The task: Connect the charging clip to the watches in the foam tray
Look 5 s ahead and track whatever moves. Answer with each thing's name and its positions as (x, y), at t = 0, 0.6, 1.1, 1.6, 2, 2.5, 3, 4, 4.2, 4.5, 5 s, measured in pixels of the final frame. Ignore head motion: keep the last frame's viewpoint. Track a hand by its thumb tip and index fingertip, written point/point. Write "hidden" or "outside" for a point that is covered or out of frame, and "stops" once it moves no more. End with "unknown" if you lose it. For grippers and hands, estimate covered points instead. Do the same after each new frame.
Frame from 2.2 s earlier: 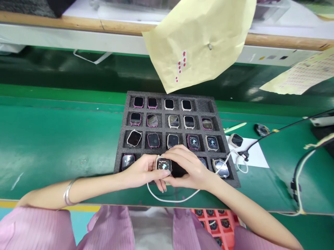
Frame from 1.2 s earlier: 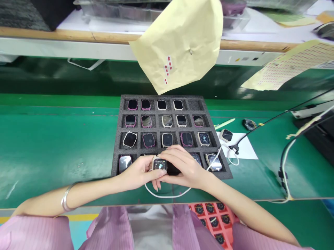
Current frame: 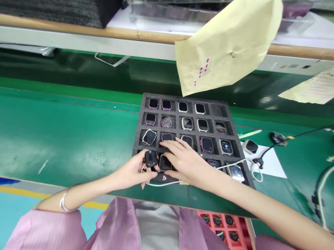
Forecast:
silver smartwatch: (165, 162) (154, 160) (154, 160) (153, 160) (156, 169) (158, 172) (158, 164) (167, 181) (168, 191) (169, 186) (168, 176)
left hand: (159, 174)/(156, 161) (162, 175)/(159, 163) (164, 164)/(154, 168) (162, 165)/(160, 170) (165, 174)/(165, 179) (165, 175)/(164, 178) (161, 161)/(167, 173) (168, 180)/(171, 178) (168, 191)/(168, 192) (171, 186)/(175, 182) (170, 177)/(172, 173)
right hand: (166, 170)/(166, 159) (154, 167)/(150, 154) (155, 163)/(152, 154) (180, 161)/(186, 165) (176, 169)/(174, 163) (165, 181)/(156, 162) (161, 168)/(154, 156) (173, 187)/(157, 164) (174, 195)/(157, 178) (176, 187)/(158, 169) (167, 189)/(157, 160)

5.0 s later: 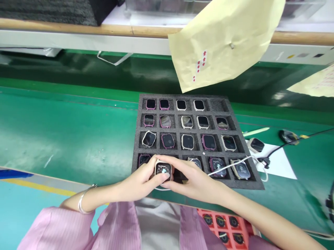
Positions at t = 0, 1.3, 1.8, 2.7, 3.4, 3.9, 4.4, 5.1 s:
black charging clip with white cable: hidden (156, 164) (138, 178) (132, 171) (126, 173) (136, 168) (144, 170) (147, 165)
silver smartwatch: (163, 171) (167, 164) (163, 168) (156, 176) stops
purple smartwatch: (144, 160) (144, 160) (144, 160) (133, 170) (145, 180) (137, 204) (136, 211) (159, 164)
left hand: (167, 173)/(169, 169) (170, 175)/(167, 161) (144, 186)/(145, 178) (143, 191)/(145, 170) (144, 179)/(135, 171) (153, 205)/(140, 167) (151, 212)/(149, 170) (160, 194)/(156, 167)
right hand: (163, 184)/(154, 155) (169, 170)/(162, 153) (155, 169)/(152, 160) (142, 174)/(135, 163) (151, 178)/(143, 173) (156, 220)/(139, 186) (152, 221)/(138, 189) (168, 167)/(160, 152)

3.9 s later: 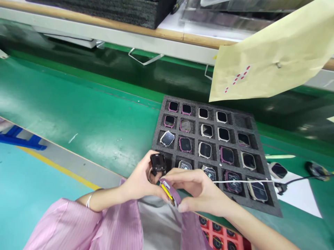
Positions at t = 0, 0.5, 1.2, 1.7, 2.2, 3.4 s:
black charging clip with white cable: (158, 163) (164, 167) (165, 162) hidden hidden hidden
purple smartwatch: (170, 192) (169, 198) (187, 162) (171, 168) (169, 169) (168, 171)
left hand: (172, 201)/(161, 163) (170, 206)/(168, 169) (179, 192)/(176, 167) (180, 180)/(178, 170) (180, 175)/(176, 172) (179, 174)/(175, 172)
right hand: (181, 212)/(164, 179) (173, 214)/(166, 181) (194, 168)/(186, 153) (179, 172)/(170, 160) (174, 176)/(168, 162) (171, 178)/(167, 161)

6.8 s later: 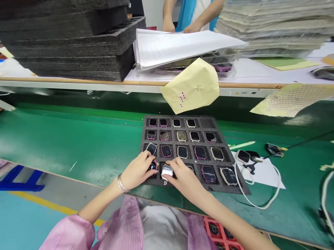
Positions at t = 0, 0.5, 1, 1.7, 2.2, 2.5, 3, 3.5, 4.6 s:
silver smartwatch: (167, 171) (170, 177) (175, 169) (171, 168) (172, 167) (174, 168) (173, 168) (173, 172) (174, 173)
purple smartwatch: (153, 166) (153, 172) (152, 169) (153, 168) (154, 169) (155, 170) (156, 172) (154, 174) (154, 175)
left hand: (156, 169)/(158, 158) (155, 173)/(158, 168) (155, 163)/(156, 159) (158, 163)/(160, 157) (160, 169)/(160, 161) (161, 170)/(161, 159) (161, 170)/(161, 160) (161, 172)/(161, 164) (160, 173)/(161, 165)
right hand: (166, 173)/(164, 166) (166, 177)/(163, 173) (170, 164)/(167, 158) (171, 173)/(168, 155) (173, 169)/(167, 155) (175, 167)/(168, 156) (174, 168)/(168, 158) (172, 172)/(167, 161) (173, 173)/(167, 162)

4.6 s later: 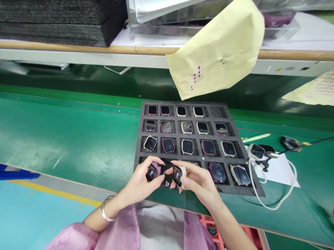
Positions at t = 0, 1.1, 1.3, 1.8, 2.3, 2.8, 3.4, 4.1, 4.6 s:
silver smartwatch: hidden hidden hidden hidden hidden hidden hidden (190, 177) (189, 163)
silver smartwatch: (179, 176) (185, 177) (183, 176) (181, 170) (182, 170) (182, 175) (169, 170) (164, 171) (164, 171)
purple smartwatch: (153, 172) (151, 170) (152, 170) (154, 167) (154, 169) (152, 169) (150, 167) (139, 167) (148, 164)
left hand: (162, 174)/(162, 164) (161, 173)/(159, 162) (164, 173)/(161, 159) (155, 166)/(160, 156) (153, 173)/(160, 156) (154, 176)/(159, 159) (155, 169)/(156, 157) (149, 169)/(145, 162) (158, 168)/(154, 160)
right hand: (180, 178)/(171, 162) (188, 179)/(179, 163) (188, 176)/(178, 160) (175, 182)/(175, 157) (176, 176)/(175, 155) (180, 175)/(176, 163) (169, 179)/(167, 158) (184, 177)/(184, 178) (198, 165)/(189, 146)

